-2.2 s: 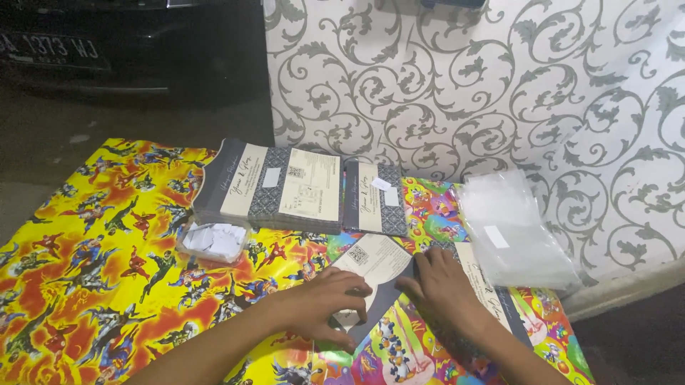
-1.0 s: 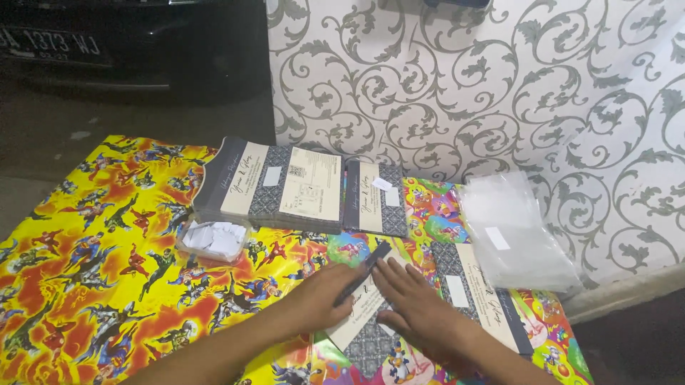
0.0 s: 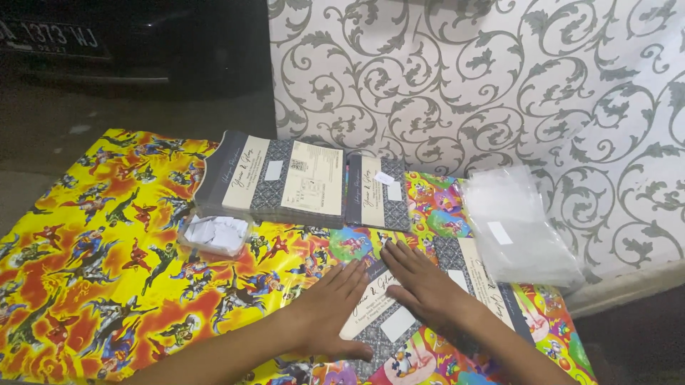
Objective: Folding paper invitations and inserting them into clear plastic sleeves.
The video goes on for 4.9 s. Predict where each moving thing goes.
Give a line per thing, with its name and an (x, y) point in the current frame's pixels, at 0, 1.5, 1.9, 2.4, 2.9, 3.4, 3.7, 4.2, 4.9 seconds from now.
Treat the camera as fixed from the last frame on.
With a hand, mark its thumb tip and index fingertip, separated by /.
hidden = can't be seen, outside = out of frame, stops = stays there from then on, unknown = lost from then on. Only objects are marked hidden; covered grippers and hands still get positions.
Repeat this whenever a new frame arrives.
navy and cream paper invitation: (377, 312) (378, 324) (379, 325) (382, 323) (407, 296) (463, 302) (467, 307) stops
navy and cream paper invitation: (274, 174) (274, 174) (274, 174) (274, 174) (274, 174) (274, 174) (274, 174) (271, 172) (266, 162)
left hand: (374, 356)/(369, 277) (386, 350)/(398, 306) (375, 296)/(379, 257) (370, 294)/(375, 264) (366, 282)/(368, 242) (304, 219)/(306, 200) (289, 218)/(301, 200) (284, 211)/(292, 200) (274, 194)/(276, 169)
right hand: (387, 289)/(382, 251) (389, 355)/(382, 320) (386, 381)/(381, 325) (379, 341)/(399, 312) (421, 260)/(426, 230) (467, 273)/(467, 246) (474, 274)/(466, 254) (425, 282)/(442, 245) (426, 281)/(443, 245)

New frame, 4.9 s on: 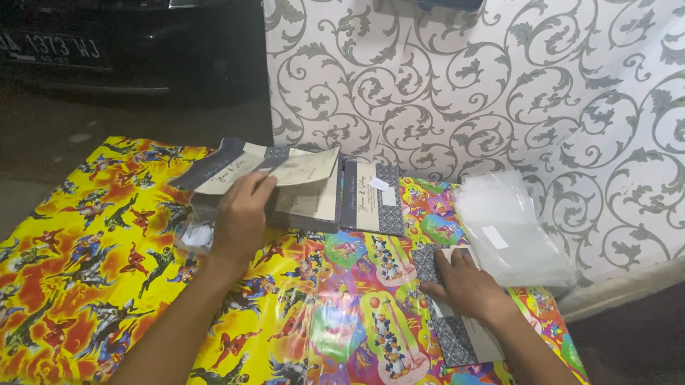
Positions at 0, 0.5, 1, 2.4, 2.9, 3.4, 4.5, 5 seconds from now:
navy and cream paper invitation: (262, 168) (338, 239) (372, 288) (365, 291) (365, 293) (365, 294) (364, 294) (360, 305)
left hand: (270, 199)/(273, 175) (280, 220)/(254, 199) (323, 262)/(330, 249) (343, 336)/(360, 286) (352, 348)/(360, 274) (354, 351)/(349, 276) (353, 351)/(349, 277) (338, 362)/(345, 294)
right hand: (421, 285)/(437, 249) (421, 286)/(437, 247) (424, 292)/(435, 247) (405, 297)/(390, 263) (368, 323)/(358, 282) (368, 305)/(346, 283) (371, 277)/(370, 244) (361, 310)/(354, 274)

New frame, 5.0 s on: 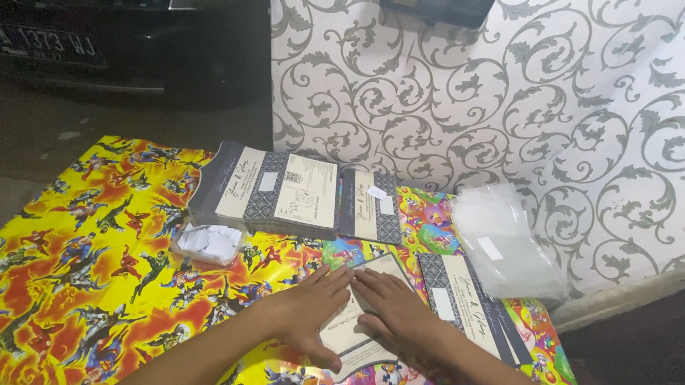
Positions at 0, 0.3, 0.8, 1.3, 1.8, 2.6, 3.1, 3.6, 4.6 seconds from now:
right hand: (360, 319)/(352, 282) (371, 296)/(376, 258) (369, 303)/(369, 267) (359, 317)/(353, 276) (367, 307)/(367, 268) (363, 318)/(357, 279) (364, 304)/(370, 266) (372, 286)/(375, 257) (368, 309)/(358, 276)

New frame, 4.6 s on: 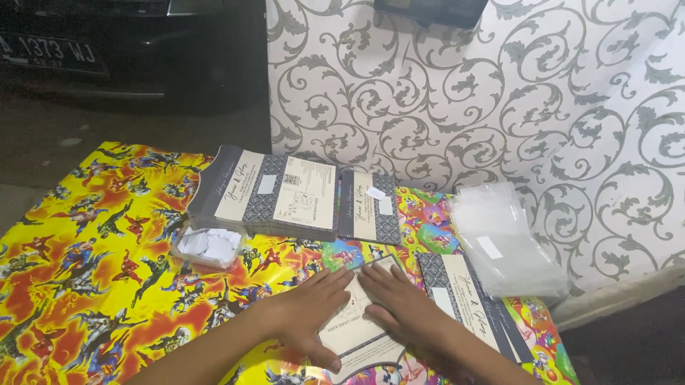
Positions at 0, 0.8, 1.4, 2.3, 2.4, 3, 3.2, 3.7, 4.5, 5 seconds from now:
left hand: (337, 372)/(345, 300) (349, 332)/(348, 291) (345, 320)/(345, 292) (349, 321)/(348, 295) (349, 322)/(349, 295) (348, 321)/(350, 294) (349, 318)/(348, 295) (350, 305)/(347, 289) (348, 314)/(349, 290) (348, 319)/(352, 290)
right hand: (368, 310)/(358, 277) (369, 307)/(364, 272) (371, 301)/(364, 270) (368, 309)/(364, 274) (367, 311)/(359, 276) (374, 298)/(374, 261) (373, 297)/(374, 261) (374, 298)/(374, 262) (365, 309)/(355, 278) (364, 301)/(363, 265)

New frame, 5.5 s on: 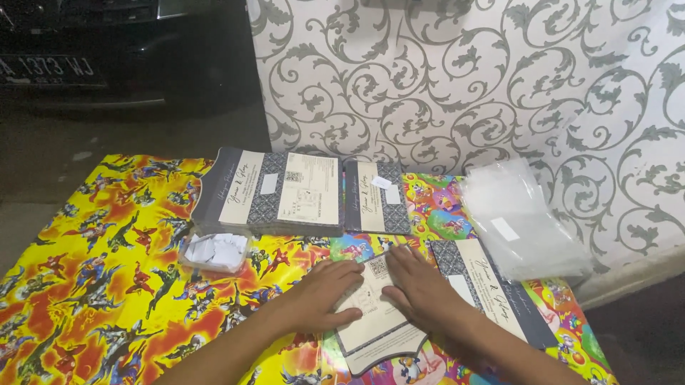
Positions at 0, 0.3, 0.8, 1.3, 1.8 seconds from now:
navy and cream paper invitation: (375, 307) (374, 307) (373, 307) (384, 316) (384, 318)
left hand: (359, 315)/(362, 283) (359, 314)/(362, 284) (360, 314)/(363, 285) (351, 300)/(354, 284) (373, 307)/(367, 268)
right hand: (383, 290)/(385, 258) (380, 297)/(372, 265) (378, 298)/(369, 264) (392, 285)/(397, 268) (378, 303)/(377, 274)

